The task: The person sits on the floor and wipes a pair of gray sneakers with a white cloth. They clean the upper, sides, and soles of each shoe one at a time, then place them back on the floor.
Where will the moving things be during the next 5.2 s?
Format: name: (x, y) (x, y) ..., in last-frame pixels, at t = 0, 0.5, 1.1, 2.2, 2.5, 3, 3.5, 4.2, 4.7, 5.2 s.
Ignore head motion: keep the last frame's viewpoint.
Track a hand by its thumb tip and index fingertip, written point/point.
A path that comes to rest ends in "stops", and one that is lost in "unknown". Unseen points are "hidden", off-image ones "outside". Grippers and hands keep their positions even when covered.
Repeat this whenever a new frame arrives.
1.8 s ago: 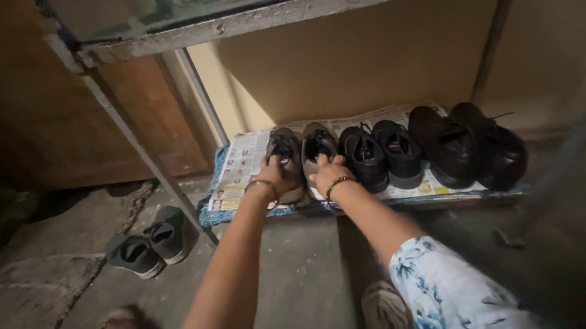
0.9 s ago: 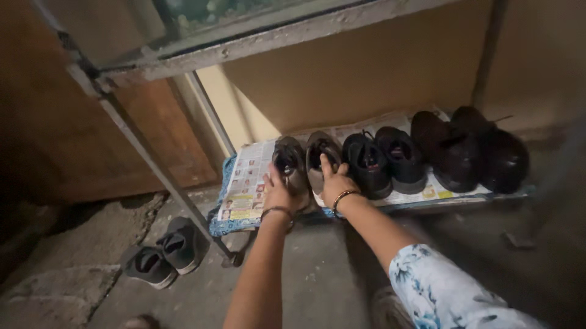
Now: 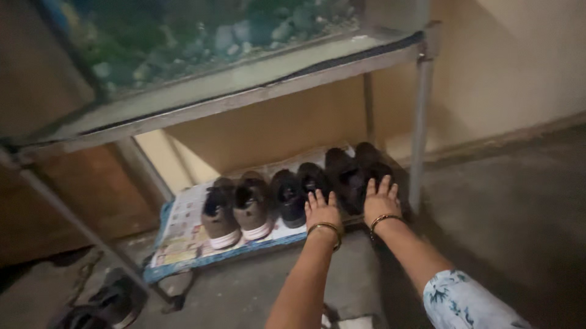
gray velcro sneaker: (115, 300) (115, 300) (115, 300) (115, 300) (115, 300) (115, 282) (128, 293) outside outside outside
gray velcro sneaker: (78, 319) (78, 319) (78, 319) (78, 319) (78, 319) (88, 309) (106, 322) outside outside outside
left hand: (334, 216)/(330, 189) (358, 206)/(348, 181) (261, 248)/(252, 221) (132, 313)/(119, 295) (126, 308)/(122, 277) (146, 302)/(129, 298) (150, 323)/(149, 325) outside outside outside
right hand: (375, 200)/(375, 178) (387, 180)/(397, 187) (266, 241)/(262, 224) outside outside outside outside outside outside outside

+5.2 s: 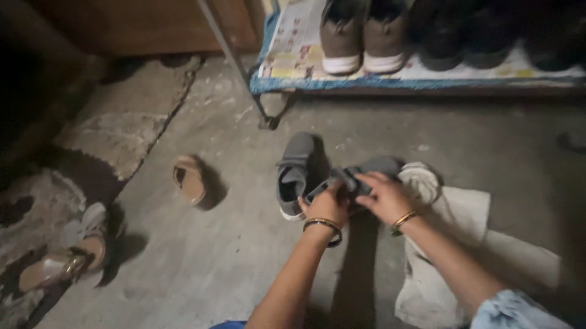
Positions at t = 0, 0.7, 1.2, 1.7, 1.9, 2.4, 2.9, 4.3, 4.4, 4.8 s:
gray velcro sneaker: (353, 186) (348, 192) (350, 194) (354, 193) (352, 194) (352, 193) (361, 203) (343, 193) (349, 194) (352, 201)
white cloth: (453, 251) (453, 251) (453, 251) (453, 251) (453, 251) (453, 251) (453, 251) (409, 188) (407, 194) (411, 199)
left hand: (346, 201)/(343, 183) (360, 212)/(348, 205) (360, 221)/(346, 211) (355, 217)/(347, 214) (355, 219)/(349, 213) (358, 219)/(341, 199) (363, 213)/(344, 214) (332, 178)/(343, 175) (337, 180)/(347, 180) (345, 187)/(351, 192)
right hand: (361, 199)/(359, 176) (371, 196)/(368, 182) (354, 201)/(351, 179) (354, 203)/(357, 180) (352, 201)/(355, 184) (372, 170)/(369, 167) (363, 176)/(364, 173) (352, 179)/(351, 155) (364, 174)/(359, 158) (375, 173)/(370, 157)

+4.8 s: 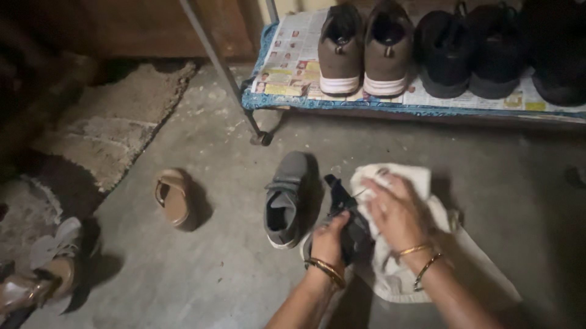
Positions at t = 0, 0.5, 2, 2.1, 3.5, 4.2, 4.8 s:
gray velcro sneaker: (351, 228) (349, 225) (350, 218) (357, 209) (360, 208) (369, 188) (354, 191)
white cloth: (419, 236) (413, 234) (418, 239) (416, 231) (422, 256) (417, 260) (410, 275)
left hand: (344, 214)/(351, 219) (338, 213)/(345, 217) (336, 186)/(334, 198) (335, 188)/(335, 198) (356, 218)/(345, 213) (357, 227)/(353, 214) (366, 211)/(360, 204)
right hand: (377, 200)/(372, 182) (386, 186)/(381, 167) (376, 205)/(365, 187) (388, 194)/(378, 179) (387, 204)/(391, 173) (363, 221)/(358, 195) (387, 234)/(372, 204)

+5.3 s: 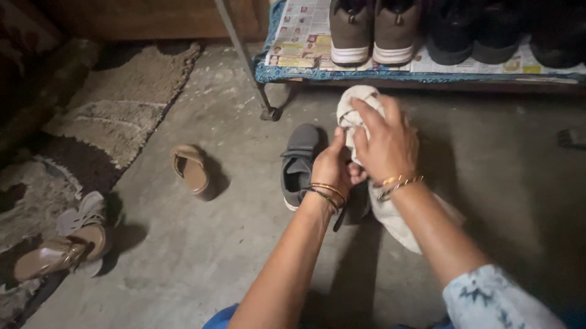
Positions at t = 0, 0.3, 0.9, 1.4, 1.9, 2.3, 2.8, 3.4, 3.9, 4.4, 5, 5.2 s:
gray velcro sneaker: (353, 174) (338, 153) (350, 157) (361, 190) (359, 189) (369, 187) (371, 183) (359, 182) (362, 176) stops
white cloth: (389, 178) (395, 191) (494, 206) (456, 209) (443, 210) (441, 215) (443, 214) (436, 206) (445, 210) (452, 195) (429, 197) (425, 197)
left hand: (339, 130)/(351, 147) (340, 142)/(341, 145) (316, 143)/(325, 160) (381, 207)/(364, 204) (363, 211)/(362, 214) (356, 205)/(354, 206) (368, 197)/(356, 194) (375, 208)/(355, 186) (362, 187)/(350, 185) (340, 177)/(335, 149) (338, 178)/(335, 167) (339, 181)/(334, 166)
right hand: (358, 131)/(353, 105) (354, 184)/(356, 158) (440, 192)/(437, 174) (394, 179)/(381, 162) (401, 175)/(385, 156) (442, 175)/(433, 156) (437, 175)/(428, 155) (420, 175)/(408, 155) (428, 171)/(423, 154) (375, 171)/(369, 152) (386, 162)/(379, 146) (389, 161)/(384, 147)

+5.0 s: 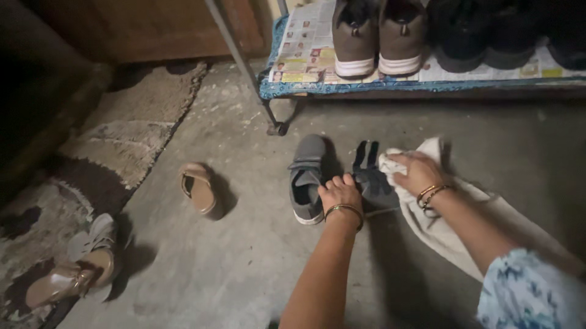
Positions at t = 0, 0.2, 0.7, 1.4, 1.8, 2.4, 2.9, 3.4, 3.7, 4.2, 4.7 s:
white cloth: (449, 210) (443, 210) (458, 220) (456, 214) (452, 215) (439, 198) (452, 240) (449, 221) (450, 241) (457, 231) (431, 239)
left hand: (349, 192)/(344, 181) (350, 196)/(344, 180) (352, 200)/(343, 182) (351, 203)/(341, 181) (351, 200)/(344, 181) (349, 193)/(343, 181) (348, 190)/(343, 179) (348, 192)/(342, 180) (347, 189)/(342, 178) (353, 197)/(344, 176) (385, 203)/(340, 185)
right hand: (399, 173)/(391, 156) (402, 172)/(397, 157) (415, 173)/(408, 155) (414, 180)/(401, 164) (414, 178)/(398, 163) (393, 171)/(382, 154) (420, 198)/(409, 185) (403, 190)/(395, 172) (414, 193)/(409, 179) (408, 206)/(404, 183) (389, 180)/(377, 162)

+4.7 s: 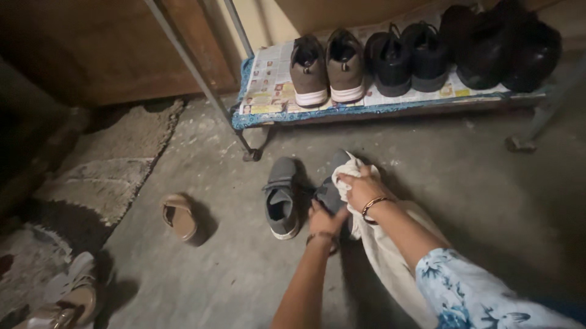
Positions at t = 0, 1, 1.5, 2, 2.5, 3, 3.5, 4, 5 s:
gray velcro sneaker: (334, 187) (335, 186) (340, 189) (334, 172) (351, 174) stops
gray velcro sneaker: (281, 196) (281, 196) (281, 196) (281, 196) (282, 189) (303, 192) (308, 193) (308, 200) (303, 217)
white cloth: (389, 238) (394, 249) (390, 250) (390, 258) (375, 259) (381, 261) (376, 258) (382, 264) (388, 267)
left hand: (349, 211)/(309, 199) (355, 229)/(345, 220) (355, 230)/(352, 224) (341, 207)/(337, 196) (291, 214)/(288, 204) (293, 191)/(280, 189) (306, 190)/(306, 187) (307, 206)/(293, 196) (298, 222)/(284, 220)
right hand: (348, 190)/(337, 175) (351, 201)/(341, 183) (363, 184)/(357, 165) (355, 219)/(346, 209) (344, 221)/(334, 201) (346, 230)/(330, 219) (339, 230)/(325, 214) (334, 240)/(327, 228) (355, 223)/(345, 206)

